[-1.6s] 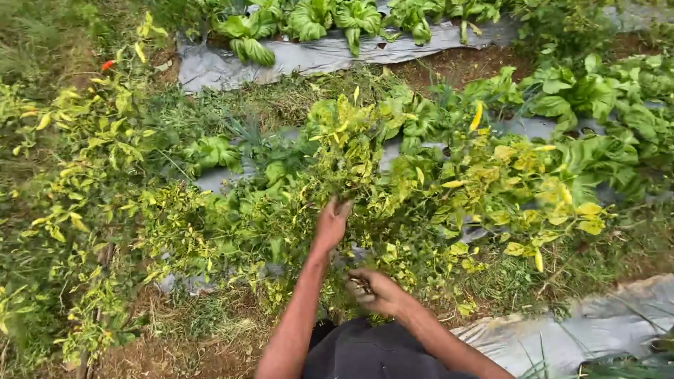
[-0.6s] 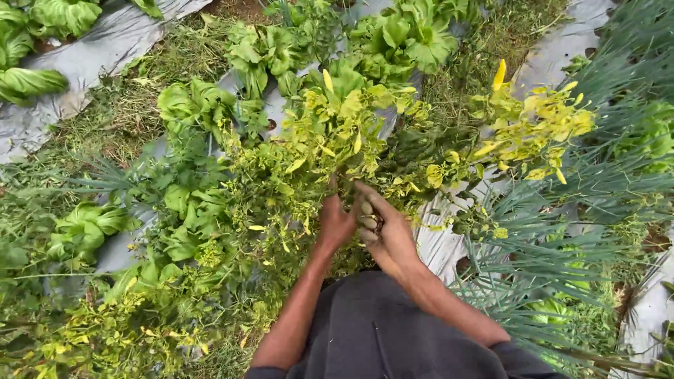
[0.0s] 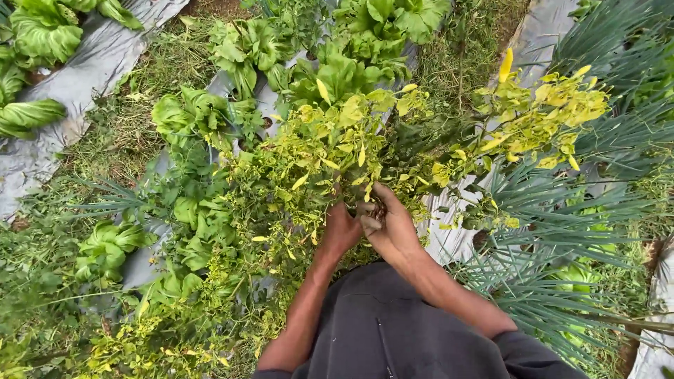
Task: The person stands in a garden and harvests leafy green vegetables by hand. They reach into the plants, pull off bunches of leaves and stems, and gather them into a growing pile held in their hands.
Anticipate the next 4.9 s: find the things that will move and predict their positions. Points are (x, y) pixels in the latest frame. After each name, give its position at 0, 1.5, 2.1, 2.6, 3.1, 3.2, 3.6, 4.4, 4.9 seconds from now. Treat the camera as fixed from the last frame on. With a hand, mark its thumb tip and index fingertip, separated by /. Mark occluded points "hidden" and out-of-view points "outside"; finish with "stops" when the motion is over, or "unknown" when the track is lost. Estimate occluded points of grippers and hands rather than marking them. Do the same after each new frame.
handful of small picked chili peppers: (376, 212) (374, 229) (374, 226) (388, 227) hidden hidden hidden (394, 139) (385, 79)
left hand: (367, 200)/(367, 212) (364, 201)/(357, 193) (366, 184)/(357, 165) (372, 168)/(381, 153) (401, 189)/(382, 164) (387, 181)/(369, 162) (392, 217)/(387, 182) (333, 177)/(323, 164) (304, 212)/(296, 197)
right hand: (380, 184)/(376, 188) (364, 216)/(355, 203) (365, 203)/(353, 202) (375, 199)/(370, 198) (392, 180)/(378, 171) (391, 174)/(378, 171) (410, 178)/(410, 145) (369, 139)/(365, 112) (372, 81)/(368, 75)

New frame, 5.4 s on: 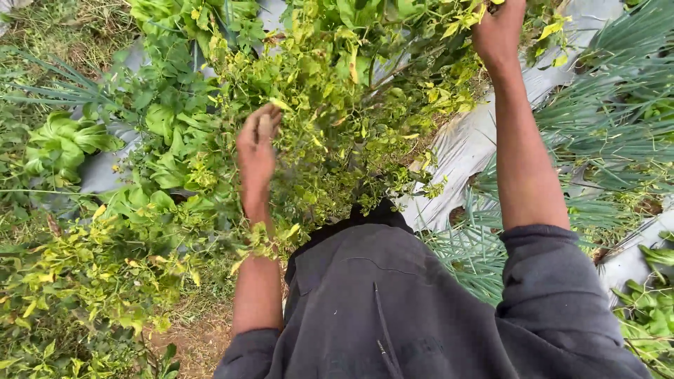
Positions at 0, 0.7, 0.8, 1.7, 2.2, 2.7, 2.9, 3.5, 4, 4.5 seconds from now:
handful of small picked chili peppers: (442, 59) (457, 125) (432, 146) hidden hidden hidden hidden (374, 188) (360, 194) hidden
left hand: (269, 120)/(272, 105) (339, 184)/(325, 154) (335, 185)/(325, 157) (321, 184)/(313, 153) (324, 183)/(324, 156) (317, 174)/(323, 163) (315, 173)/(322, 164) (311, 176)/(315, 161) (307, 174)/(312, 164) (314, 179)/(318, 168)
right hand: (482, 5)/outside (433, 119)/(424, 111) (410, 141)/(404, 133) (358, 173)/(358, 169) (367, 183)/(361, 177) (363, 181)/(360, 168) (363, 171)/(358, 160) (364, 173)/(352, 171) (350, 176)/(343, 175) (332, 168)/(332, 176)

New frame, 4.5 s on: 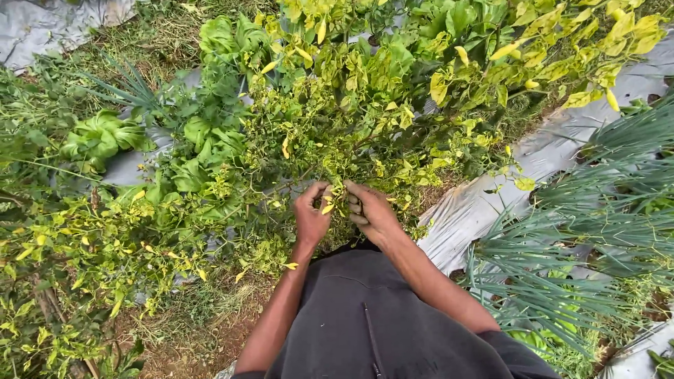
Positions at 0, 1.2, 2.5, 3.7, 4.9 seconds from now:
handful of small picked chili peppers: hidden (361, 217) hidden hidden (347, 234)
left hand: (327, 197)/(333, 186) (322, 198)/(326, 192) (322, 193)/(327, 193) (321, 210)/(332, 197) (320, 211)/(332, 197)
right hand: (347, 184)/(345, 191) (351, 198)/(348, 197) (355, 202)/(344, 197) (359, 204)/(355, 200) (330, 221)/(332, 222)

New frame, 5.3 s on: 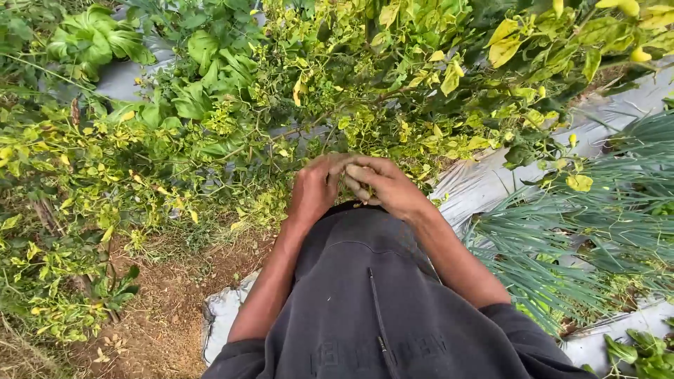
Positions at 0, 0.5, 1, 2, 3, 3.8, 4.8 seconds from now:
handful of small picked chili peppers: (365, 188) (388, 98) (424, 136) (420, 107) hidden hidden hidden
left hand: (338, 170)/(348, 156) (334, 162)/(339, 142) (368, 73)/(370, 46) (322, 134)/(314, 111) (349, 94)/(341, 95) (416, 89)/(396, 99) (358, 127)/(323, 120)
right hand: (351, 167)/(339, 163) (393, 70)/(391, 59) (436, 119)/(441, 107) (427, 84)/(425, 75) (417, 84)/(419, 70) (478, 97)/(465, 95) (372, 122)/(376, 125)

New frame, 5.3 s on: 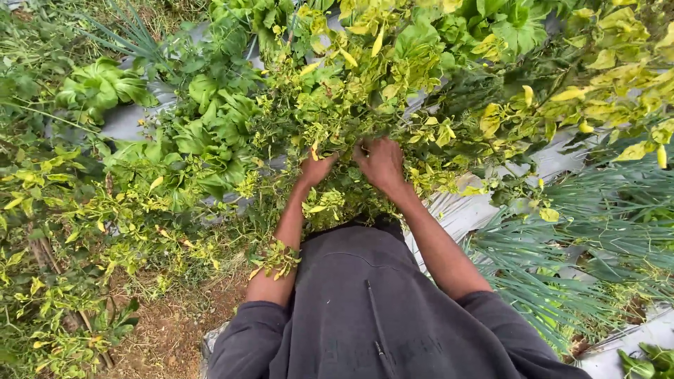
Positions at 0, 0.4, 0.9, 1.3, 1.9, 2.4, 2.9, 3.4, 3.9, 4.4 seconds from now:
left hand: (347, 156)/(321, 153) (336, 158)/(318, 155) (333, 161)/(309, 159) (331, 163)/(308, 159) (333, 162)/(310, 155) (340, 149)/(329, 147) (347, 144)/(338, 148) (350, 142)/(344, 164) (348, 143)/(332, 140) (348, 147)/(348, 147)
right hand: (355, 149)/(361, 154) (370, 157)/(364, 162) (358, 155)/(351, 160) (340, 159)/(340, 159) (344, 143)/(341, 160) (367, 122)/(363, 127) (399, 109)/(394, 112) (381, 130)/(381, 123) (358, 118)/(348, 107) (358, 126)/(361, 127)

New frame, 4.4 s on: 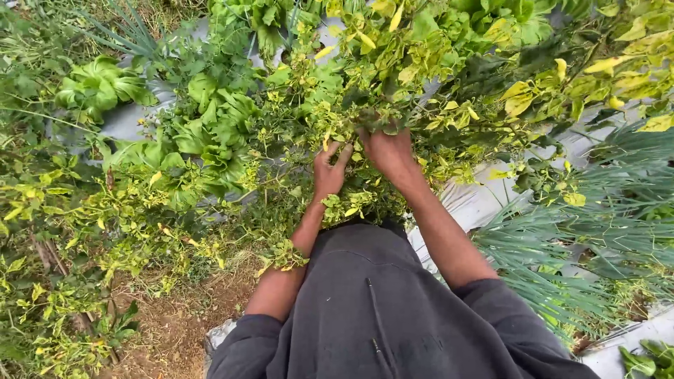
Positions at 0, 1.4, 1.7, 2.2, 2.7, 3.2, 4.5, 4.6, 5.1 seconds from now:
left hand: (349, 147)/(350, 147) (347, 148)/(347, 148) (347, 153)/(349, 149) (349, 154)/(351, 151) (343, 155)/(349, 151) (342, 168)/(346, 152) (350, 157)/(354, 158) stops
right hand: (360, 125)/(362, 127) (349, 131)/(360, 156) (358, 138)/(367, 140) (362, 135)/(365, 154) (376, 137)/(367, 149) (366, 127)/(362, 143) (340, 139)/(366, 136) (340, 148)/(357, 140) (341, 129)/(363, 135)

